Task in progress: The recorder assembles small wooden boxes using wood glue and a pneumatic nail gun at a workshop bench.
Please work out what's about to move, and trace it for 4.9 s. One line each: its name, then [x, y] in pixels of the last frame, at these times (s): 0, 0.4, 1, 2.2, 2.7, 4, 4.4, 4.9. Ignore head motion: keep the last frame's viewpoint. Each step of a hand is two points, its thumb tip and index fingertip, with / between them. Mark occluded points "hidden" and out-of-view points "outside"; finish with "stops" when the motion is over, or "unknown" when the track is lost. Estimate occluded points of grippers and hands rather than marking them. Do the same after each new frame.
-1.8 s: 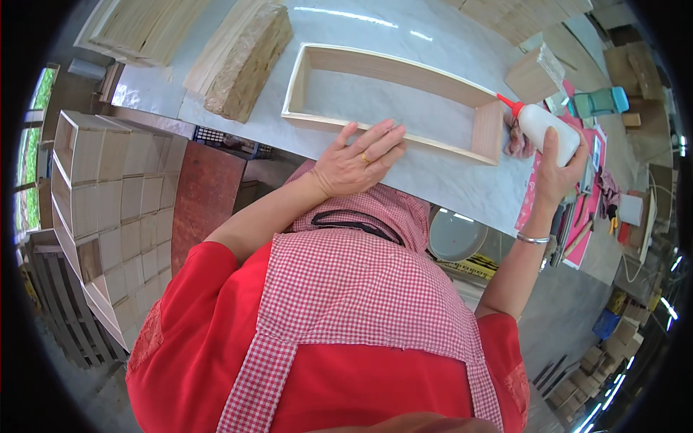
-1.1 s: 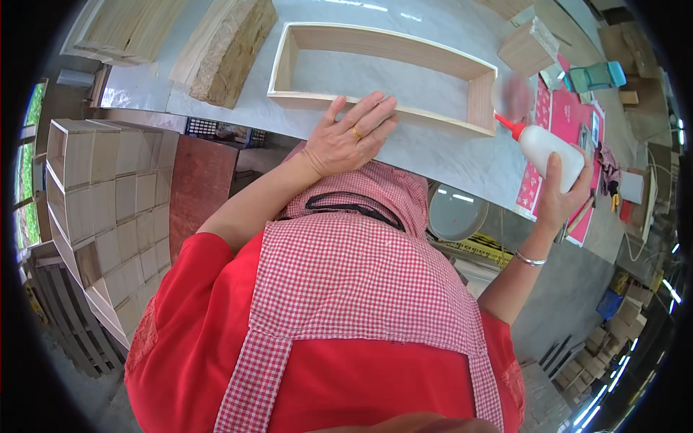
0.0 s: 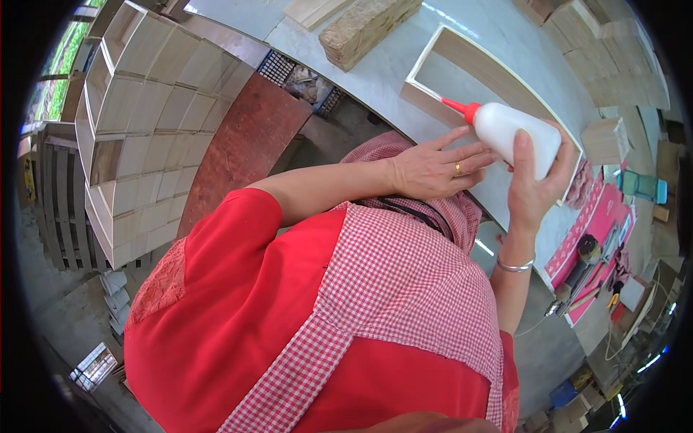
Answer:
white glue bottle with red nozzle: [513, 135] [561, 204] [583, 248] [599, 200] stops
thin wide plywood panel: hidden hidden hidden [474, 344] [480, 355] [491, 103] [500, 110] [511, 120]
left hand: [462, 185]/[477, 175] [455, 187]/[472, 182] [449, 185]/[470, 178] [427, 168]/[446, 164] [428, 167]/[445, 159] [402, 89]/[397, 73] [397, 87]/[390, 73] [390, 85]/[387, 71]
right hand: [519, 131]/[543, 124] [571, 201]/[585, 200] [592, 250]/[599, 251] [511, 342]/[505, 357] [492, 344]/[480, 365] [520, 155]/[531, 85] [509, 154]/[521, 84] [562, 211]/[568, 206]

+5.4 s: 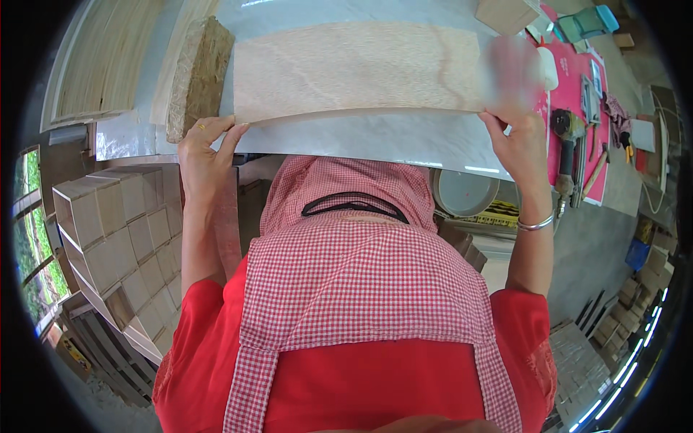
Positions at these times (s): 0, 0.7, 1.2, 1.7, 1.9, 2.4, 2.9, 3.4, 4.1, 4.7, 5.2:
rectangular wooden box frame: [360, 111] [360, 111] [360, 111] [360, 111] [360, 111] [346, 116] [382, 110] [377, 112] [337, 86] [323, 68] [362, 70]
thin wide plywood panel: [361, 67] [349, 61] [349, 61] [349, 61] [349, 61] [350, 71] [377, 71] [373, 74] [342, 69] [322, 57] [391, 42]
yellow and black pneumatic nail gun: [567, 139] [568, 130] [582, 137] [557, 129] [559, 133] [555, 129] [521, 122] [525, 118] [405, 124] [439, 132] [540, 164]
left hand: [241, 128]/[231, 120] [409, 70]/[399, 31] [434, 102]/[437, 50] [430, 91]/[420, 44] [439, 102]/[436, 56] [296, 112]/[286, 49] [333, 117]/[318, 59] [336, 117]/[319, 56] [312, 125]/[301, 79] [316, 145]/[270, 82] outside
right hand: [487, 114]/[491, 110] [560, 155]/[575, 148] [573, 161]/[577, 155] [540, 153]/[551, 147] [541, 158]/[551, 154] [536, 154]/[547, 144] [507, 150]/[520, 135] [511, 154]/[525, 131] [398, 167]/[415, 130] [425, 176]/[446, 131] [526, 195]/[547, 166]

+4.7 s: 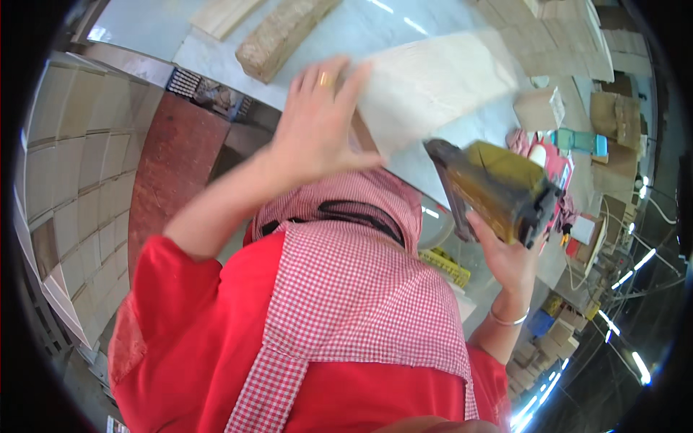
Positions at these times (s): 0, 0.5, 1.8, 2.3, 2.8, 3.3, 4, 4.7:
rectangular wooden box frame: [433, 95] [423, 102] [421, 124] [421, 124] [436, 149] [455, 164] [466, 163] [468, 163]
thin wide plywood panel: [439, 87] [450, 92] [445, 117] [446, 118] [446, 117] [465, 139] [473, 148] [474, 148]
yellow and black pneumatic nail gun: [498, 193] [524, 230] [517, 224] [517, 227] [538, 224] [538, 230] [526, 227] [528, 228]
left hand: [374, 150]/[382, 73] outside outside outside [371, 106]/[353, 66] [420, 146]/[444, 105] [437, 176]/[442, 123] [430, 170]/[460, 105]
right hand: [470, 217]/[495, 192] [507, 248]/[525, 233] [499, 240]/[508, 230] [497, 242]/[504, 233] [518, 234]/[524, 233] [522, 237]/[523, 245] [508, 238]/[515, 230] [504, 241]/[513, 232]

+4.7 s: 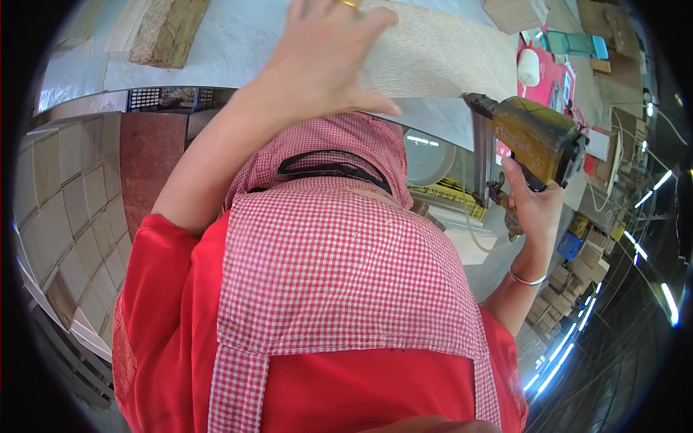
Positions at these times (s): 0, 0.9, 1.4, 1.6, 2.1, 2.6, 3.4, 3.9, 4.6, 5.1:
rectangular wooden box frame: [428, 70] [396, 61] [393, 57] [399, 73] [401, 86] [402, 80] outside outside [67, 342] [63, 302]
thin wide plywood panel: [431, 52] [422, 39] [418, 36] [417, 51] [416, 58] [413, 60] outside outside hidden hidden
yellow and black pneumatic nail gun: [531, 143] [467, 129] [463, 115] [457, 119] [457, 125] [485, 125] [544, 134] hidden hidden hidden
left hand: [386, 91]/[394, 6] [363, 96]/outside [368, 90]/[357, 6] [375, 115]/[360, 18] [379, 132]/[368, 26] [373, 125]/[358, 22] [251, 64]/[304, 90] [286, 27]/[286, 17] [81, 379]/[76, 373] [74, 321]/[76, 320]
right hand: [504, 161]/[514, 150] [452, 175]/[476, 135] [461, 155]/[477, 134] [462, 151]/[478, 132] [464, 160]/[481, 137] [487, 147]/[500, 134] [527, 160]/[545, 147] [519, 122]/[534, 121] [471, 34]/[491, 22] [449, 18]/[467, 5]

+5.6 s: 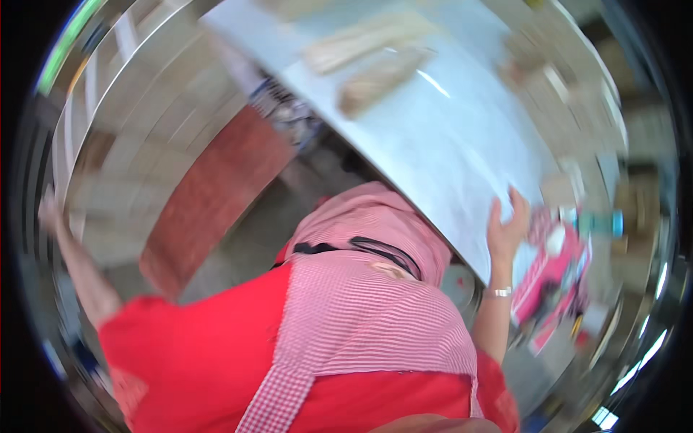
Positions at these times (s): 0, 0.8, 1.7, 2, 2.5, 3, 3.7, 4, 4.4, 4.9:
long pale wooden plank: hidden hidden [449, 46] [432, 84] [416, 83] [453, 130] [449, 132] stops
short wooden end piece: hidden [560, 206] [554, 223] [531, 224] [498, 223] [479, 193] stops
left hand: [49, 197]/[44, 198] [337, 27]/[324, 32] [404, 41]/[405, 14] [392, 99]/[410, 73] [443, 160]/[476, 132] [466, 206]/[510, 174] [465, 201]/[503, 170] stops
right hand: [497, 199]/[511, 188] [548, 194]/[561, 223] [541, 209]/[567, 224] [516, 218]/[550, 224] [479, 231]/[517, 214] [462, 210]/[496, 179] [457, 207]/[491, 173] [457, 206]/[490, 173] [456, 207]/[490, 174] [447, 236]/[488, 203]

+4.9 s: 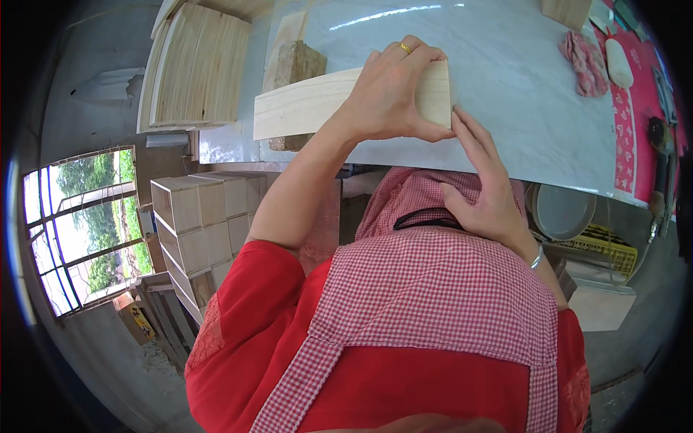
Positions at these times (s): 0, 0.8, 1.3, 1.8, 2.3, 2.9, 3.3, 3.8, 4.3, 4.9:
yellow and black pneumatic nail gun: [662, 152] [662, 152] [673, 152] [545, 124] [478, 118] [474, 64] [481, 35] [539, 33] [656, 146] [654, 159]
long pale wooden plank: [352, 101] [350, 97] [359, 84] [377, 81] [382, 82] [371, 82] [370, 88] [358, 92] [345, 42] [436, 101]
short wooden end piece: [450, 100] [457, 112] [461, 119] [464, 121] [460, 124] [461, 124] [461, 126] [459, 126] [273, 142] hidden
left hand: [444, 128]/[440, 59] [454, 124]/[447, 57] [462, 120]/[455, 52] [472, 125]/[451, 63] [452, 111]/[425, 59] [461, 119]/[433, 58] [471, 128]/[445, 65] [470, 120]/[441, 48] [339, 13]/[335, 14] [383, 103]/[391, 97]
right hand: [452, 181]/[456, 112] [651, 163]/[668, 158] unknown

